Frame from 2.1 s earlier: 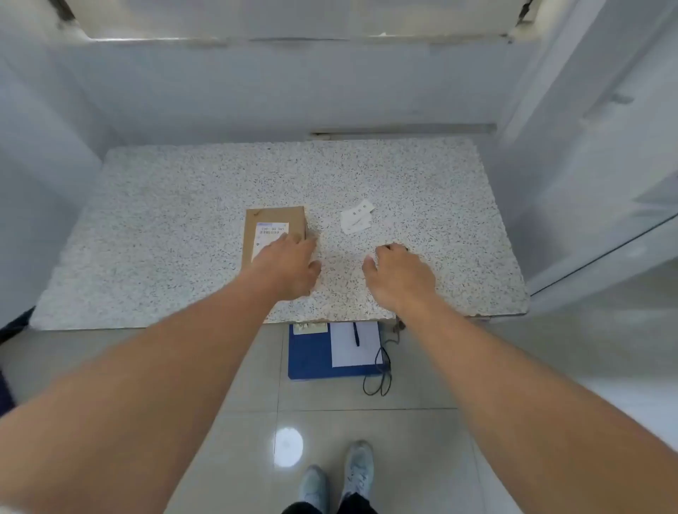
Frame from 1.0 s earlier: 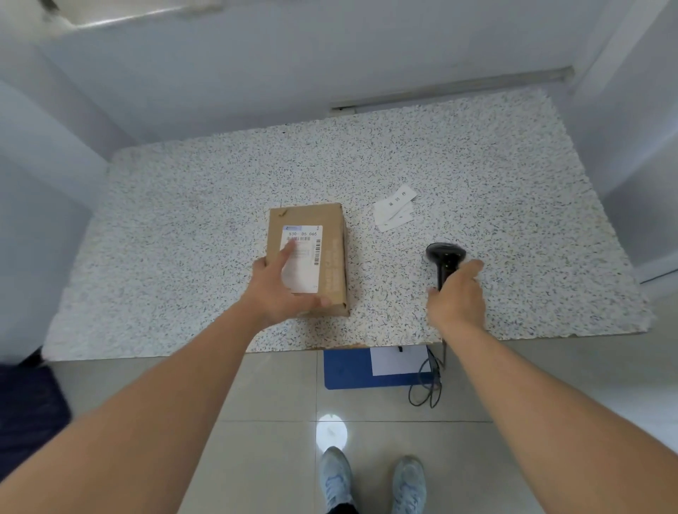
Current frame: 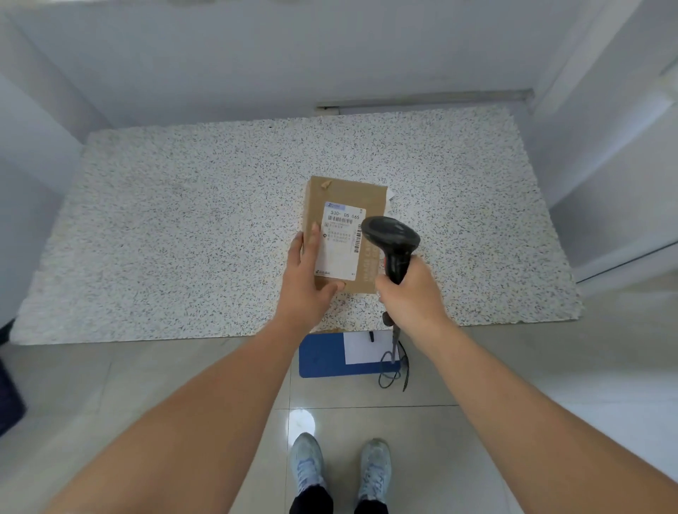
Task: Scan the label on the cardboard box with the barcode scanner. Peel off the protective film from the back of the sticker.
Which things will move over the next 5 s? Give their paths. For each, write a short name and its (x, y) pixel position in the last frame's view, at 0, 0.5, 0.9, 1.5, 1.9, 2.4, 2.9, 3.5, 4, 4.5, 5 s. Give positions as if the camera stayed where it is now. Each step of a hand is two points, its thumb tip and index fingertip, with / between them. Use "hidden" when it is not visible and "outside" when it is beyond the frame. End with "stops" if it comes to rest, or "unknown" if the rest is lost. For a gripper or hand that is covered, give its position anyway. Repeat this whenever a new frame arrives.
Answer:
brown cardboard box: (344, 233) (341, 225) (337, 223) (328, 227) (309, 234) stops
black barcode scanner: (394, 254) (391, 253) (388, 254) (398, 245) (409, 241) (432, 254) (438, 260) (438, 261) (447, 269) stops
white sticker with printed characters: (390, 195) (390, 195) (390, 195) (390, 195) (390, 195) (390, 195) (390, 195) (387, 194) (394, 192) (404, 189) (403, 153)
left hand: (339, 285)/(311, 223) (342, 275)/(310, 215) (341, 272)/(305, 215) (325, 269)/(293, 214) (306, 270)/(288, 223) (343, 237)/(332, 204) (373, 206)/(368, 199) (373, 201)/(370, 196) (385, 195)/(383, 195) (393, 186)/(395, 187) (380, 155)/(374, 148)
right hand: (379, 274)/(385, 273) (379, 277)/(386, 275) (377, 276)/(386, 276) (389, 266)/(395, 257) (398, 254)/(413, 248) (427, 260)/(441, 256) (440, 250)/(449, 250) (447, 213)/(473, 216) (435, 191)/(448, 189) (425, 183)/(419, 185) (428, 147)/(428, 137)

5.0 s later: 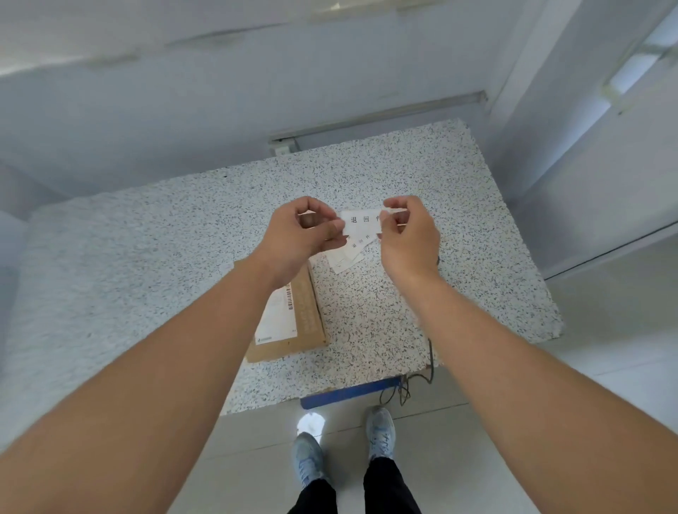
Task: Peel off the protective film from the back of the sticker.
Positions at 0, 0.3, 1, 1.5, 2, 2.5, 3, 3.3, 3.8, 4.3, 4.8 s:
white sticker with printed characters: (363, 223) (356, 189) (295, 127) (269, 130) (267, 162) (277, 180) (289, 196) (296, 206) (296, 201) (305, 208) (303, 207)
left hand: (340, 229)/(332, 222) (322, 206)/(311, 194) (252, 167)/(237, 152) (242, 155)/(224, 142) (248, 170)/(230, 159) (256, 191)/(231, 172) (264, 202)/(210, 161) (275, 211)/(229, 168) (280, 212)/(236, 185) (293, 225)/(249, 193) (290, 223)/(247, 191)
right hand: (387, 212)/(385, 202) (336, 187)/(357, 145) (267, 156)/(270, 137) (244, 159)/(254, 131) (261, 173)/(258, 146) (273, 191)/(265, 163) (288, 211)/(277, 176) (292, 219)/(289, 190) (295, 219)/(299, 183) (298, 234)/(301, 188) (293, 232)/(296, 186)

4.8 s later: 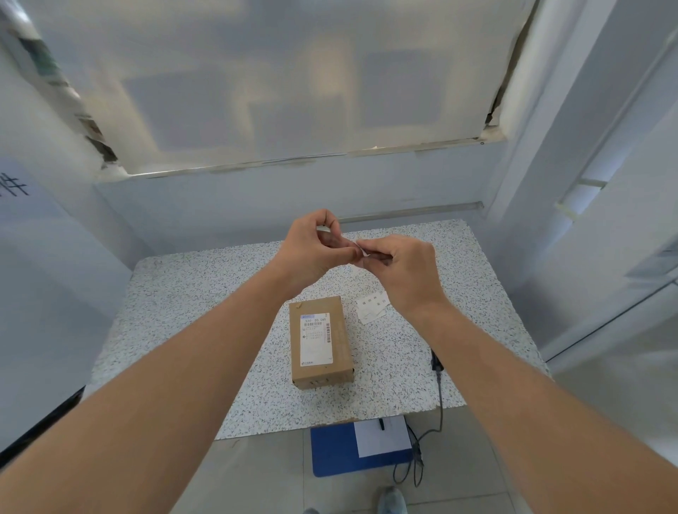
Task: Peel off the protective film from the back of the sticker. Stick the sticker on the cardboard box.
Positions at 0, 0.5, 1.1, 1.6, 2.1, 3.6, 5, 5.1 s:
white sticker with printed characters: (361, 251) (357, 251) (356, 247) (357, 245) (356, 248) (332, 291) (312, 298) (313, 296)
left hand: (357, 256)/(337, 239) (351, 254)/(330, 237) (351, 251)/(329, 235) (349, 248)/(329, 232) (351, 254)/(331, 238) (312, 299)/(313, 295) (315, 289)/(308, 299) (315, 291)/(309, 299)
right hand: (358, 260)/(361, 239) (362, 256)/(358, 237) (362, 249)/(359, 236) (358, 247)/(358, 233) (359, 253)/(356, 238) (352, 288)/(345, 280) (317, 295)/(324, 281) (316, 297)/(322, 282)

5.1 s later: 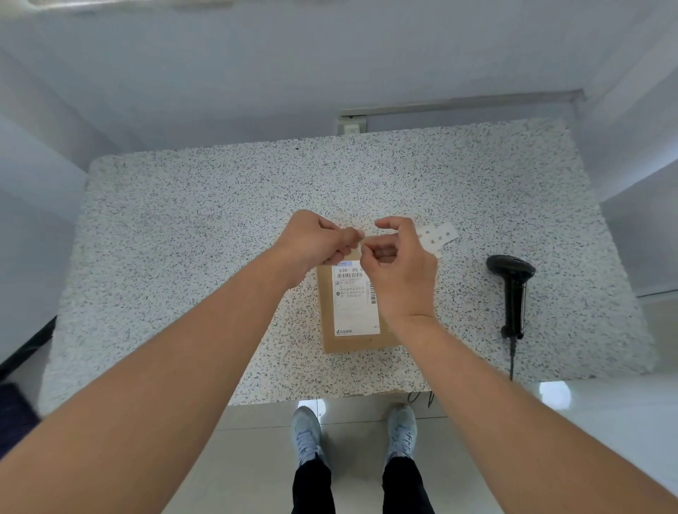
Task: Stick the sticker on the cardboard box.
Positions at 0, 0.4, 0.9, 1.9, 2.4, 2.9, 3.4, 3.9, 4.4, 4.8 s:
left hand: (361, 237)/(351, 247) (347, 235)/(345, 242) (341, 243)/(337, 247) (351, 244)/(342, 248) (348, 245)/(339, 248) (346, 247)/(338, 249) (346, 247)/(331, 248) (344, 231)/(321, 243) (341, 249)/(324, 246) (331, 271)/(329, 248)
right hand: (365, 248)/(378, 225) (366, 245)/(370, 237) (378, 241)/(377, 242) (381, 244)/(381, 238) (379, 245)/(377, 242) (377, 244)/(387, 222) (375, 239)/(386, 232) (377, 235)/(387, 235) (376, 244)/(386, 234) (379, 258)/(384, 236)

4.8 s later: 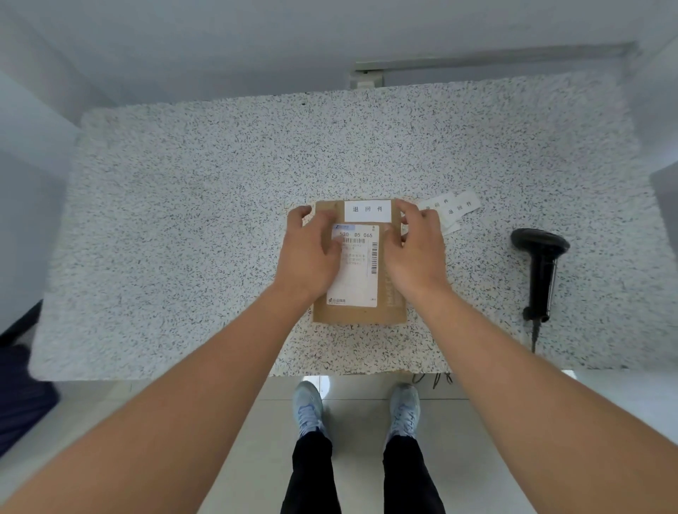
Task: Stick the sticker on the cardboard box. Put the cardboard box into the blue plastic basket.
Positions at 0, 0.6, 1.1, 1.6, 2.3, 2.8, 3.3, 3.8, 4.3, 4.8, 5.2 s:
brown cardboard box: (359, 262) (354, 267) (361, 277) (331, 291) outside outside outside outside outside outside outside
white sticker with printed characters: (368, 211) (365, 218) (372, 225) (332, 202) outside hidden outside outside outside outside outside
left hand: (336, 236)/(334, 211) (342, 299)/(341, 253) (344, 318)/(339, 268) (317, 341)/(294, 277) outside outside outside outside outside outside outside
right hand: (390, 223)/(397, 199) (370, 293)/(381, 262) (372, 317)/(386, 281) (361, 338)/(364, 288) outside outside outside outside outside outside outside

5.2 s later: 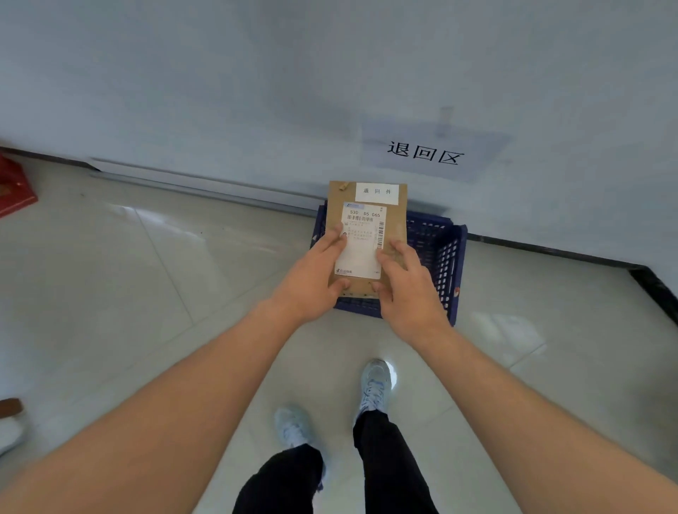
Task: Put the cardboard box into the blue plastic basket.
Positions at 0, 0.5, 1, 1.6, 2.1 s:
brown cardboard box: (367, 240) (349, 247) (352, 252) stops
white sticker with printed characters: (377, 194) (359, 220) (359, 231) stops
left hand: (345, 281)/(338, 234) (332, 272)/(334, 241) (339, 272)/(344, 249) stops
right hand: (382, 287)/(381, 254) (356, 280)/(355, 256) (359, 277)/(359, 256) (359, 275)/(359, 256) (363, 279)/(363, 258)

